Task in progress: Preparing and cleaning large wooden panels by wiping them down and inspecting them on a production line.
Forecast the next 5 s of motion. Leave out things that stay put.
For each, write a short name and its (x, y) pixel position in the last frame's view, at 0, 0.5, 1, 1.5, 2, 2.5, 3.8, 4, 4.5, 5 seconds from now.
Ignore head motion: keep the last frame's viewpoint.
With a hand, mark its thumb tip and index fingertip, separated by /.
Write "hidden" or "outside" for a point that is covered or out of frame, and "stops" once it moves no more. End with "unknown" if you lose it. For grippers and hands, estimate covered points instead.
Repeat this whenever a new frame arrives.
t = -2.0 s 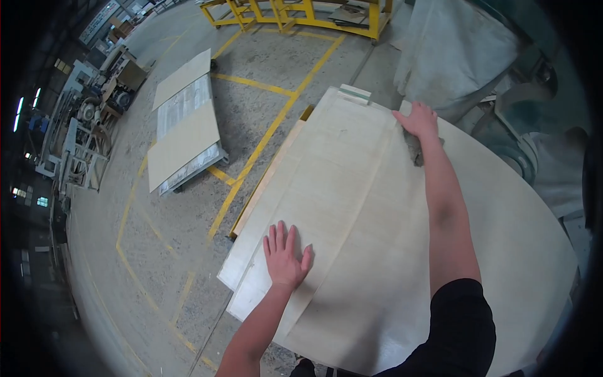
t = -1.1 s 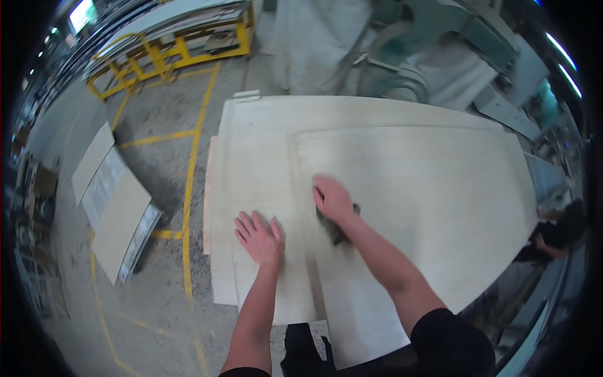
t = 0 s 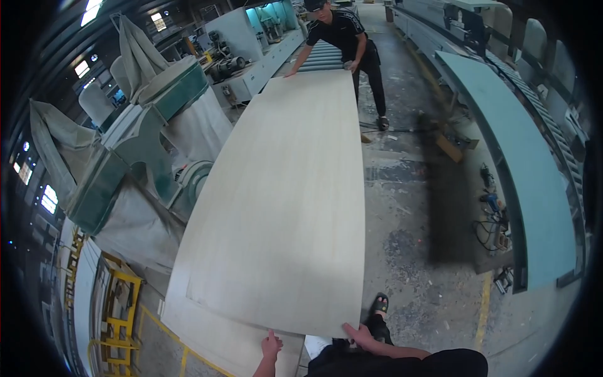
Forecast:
large pale wooden panel: (287, 170) (289, 187) (362, 193) (462, 199) (512, 219) (537, 234) (565, 209) (566, 212) (554, 202) (546, 211)
gray-green rag: (349, 345) (373, 351) (426, 361) (514, 333) (526, 349) hidden hidden hidden hidden (564, 288)
left hand: (271, 328)/(277, 337) (240, 321)/(249, 311) (281, 284)/(286, 271) (393, 333)/(397, 316) (420, 363)/(433, 344) (450, 373)/(459, 356) (523, 315)/(521, 305) (520, 319)/(519, 311) (525, 332)/(516, 336) (493, 350)/(482, 351)
right hand: (344, 325)/(343, 330) (373, 325)/(372, 333) (439, 332)/(431, 334) (521, 311)/(512, 316) (541, 323)/(534, 326) unknown

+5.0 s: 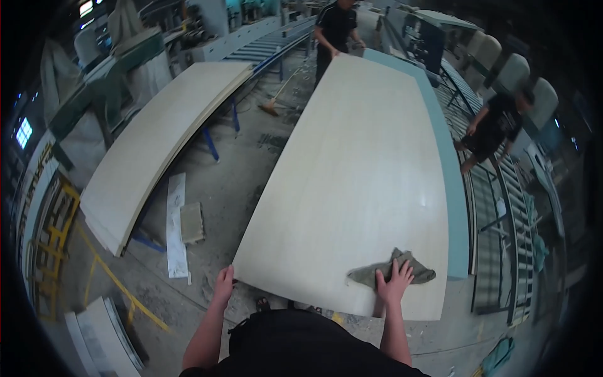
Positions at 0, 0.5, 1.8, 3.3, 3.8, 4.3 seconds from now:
large pale wooden panel: (358, 160) (374, 177) stops
gray-green rag: (392, 270) (241, 217) (204, 258) hidden (410, 267) (415, 321)
left hand: (227, 266)/(230, 270) (198, 308)/(199, 309) (185, 277)/(190, 275) (222, 282)/(208, 266) (248, 272)/(247, 250) (266, 292)/(266, 269)
right hand: (379, 271)/(397, 258) (247, 235)/(240, 222) (211, 266)/(210, 258) (233, 206)/(224, 198) (414, 271)/(421, 262) (410, 301)/(411, 298)

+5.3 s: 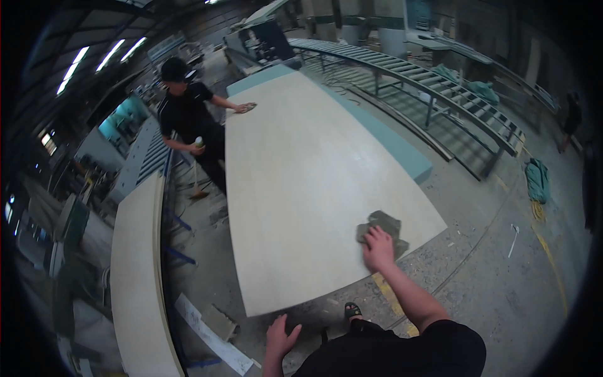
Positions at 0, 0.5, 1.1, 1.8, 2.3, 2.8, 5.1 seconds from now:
gray-green rag: (383, 233) (408, 313) (508, 253) (491, 136) (429, 135) (408, 113) (325, 102)
left hand: (300, 328)/(285, 315) (372, 333)/(362, 317) (493, 243)/(488, 232) (495, 137)/(488, 136) (433, 134)/(428, 136) (411, 111)/(401, 111) (332, 102)/(325, 104)
right hand: (364, 246)/(365, 236) (400, 299)/(399, 292) (510, 244)/(508, 244) (494, 129)/(489, 131) (463, 107)/(462, 109) (434, 87)/(432, 90) (356, 83)/(354, 85)

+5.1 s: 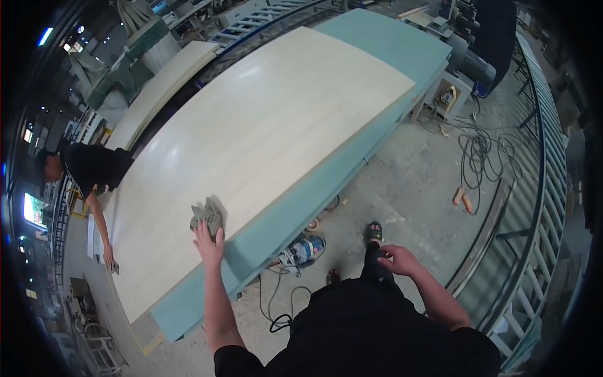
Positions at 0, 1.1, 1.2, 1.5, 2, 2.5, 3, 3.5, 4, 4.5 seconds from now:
gray-green rag: (207, 218) (265, 168) (265, 167) (321, 134) (319, 127) (317, 106) (288, 151) (365, 66) (438, 81) (306, 73)
left hand: (220, 229)/(204, 219) (286, 178)/(271, 170) (287, 177)/(272, 170) (337, 161)/(325, 146) (319, 171)/(303, 162) (310, 156)/(297, 154) (286, 206)/(265, 221) (295, 149)/(274, 147) (287, 113)/(271, 111) (279, 115)/(271, 115)
right hand: (380, 259)/(382, 250) (356, 143)/(348, 128) (349, 147)/(340, 133) (323, 157)/(315, 142) (318, 151)/(312, 137) (319, 127)/(309, 116) (299, 169)/(282, 164) (361, 70)/(358, 63) (441, 75)/(441, 78) (313, 86)/(305, 81)

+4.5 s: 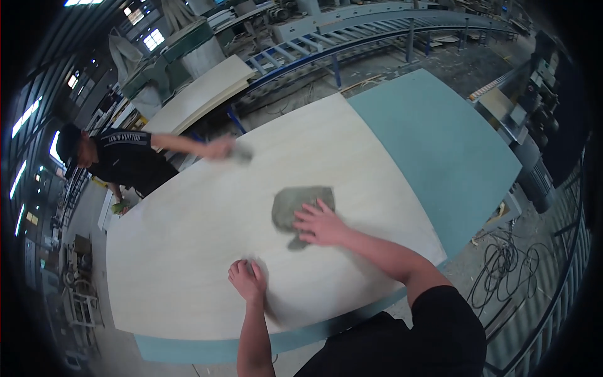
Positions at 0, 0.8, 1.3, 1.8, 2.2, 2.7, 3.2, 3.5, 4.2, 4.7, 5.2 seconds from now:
gray-green rag: (301, 210) (290, 257) (342, 112) (337, 198) (415, 239) (433, 291) (335, 278) (249, 306) outside (137, 335) (153, 324)
left hand: (254, 264)/(246, 261) (251, 262)/(242, 259) (248, 258)/(238, 256) (239, 273)/(230, 271) (259, 291)/(242, 281) (272, 365)/(253, 357) outside outside outside outside outside
right hand: (304, 237)/(297, 224) (300, 286)/(284, 278) (331, 124)/(335, 114) (328, 228)/(327, 213) (408, 259)/(413, 246) (435, 298)/(443, 288) (334, 293)/(344, 272) (256, 319)/(257, 301) outside (133, 335)/(135, 329) (149, 325)/(149, 317)

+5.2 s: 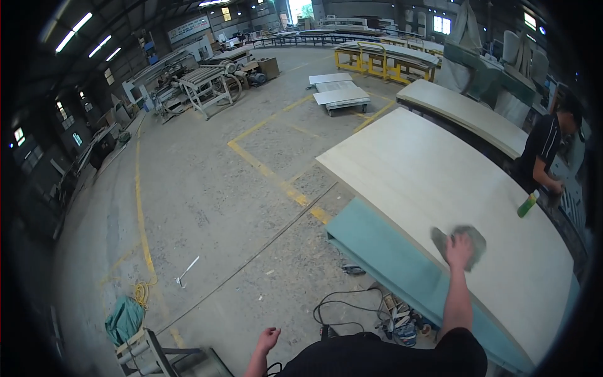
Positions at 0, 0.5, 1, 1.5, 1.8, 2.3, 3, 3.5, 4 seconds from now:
gray-green rag: (459, 245) (292, 273) (424, 221) (436, 221) (436, 218) (421, 217) (343, 144) (337, 141) (335, 138)
green plastic bottle: (528, 204) (528, 204) (528, 204) (528, 207) (517, 203) (478, 235) (361, 170) (346, 152) (357, 145)
left hand: (280, 328)/(275, 327) (298, 277)/(299, 276) (431, 232)/(432, 221) (446, 233)/(448, 219) (449, 229)/(449, 211) (430, 232)/(426, 213) (344, 143)/(342, 149) (332, 132)/(336, 139) (332, 131)/(336, 138)
right hand: (449, 239)/(458, 235) (300, 275)/(303, 276) (506, 239)/(515, 237) (520, 203)/(530, 212) (511, 203)/(516, 206) (468, 241)/(474, 233) (355, 177)/(364, 180) (342, 156)/(351, 162) (353, 149)/(364, 153)

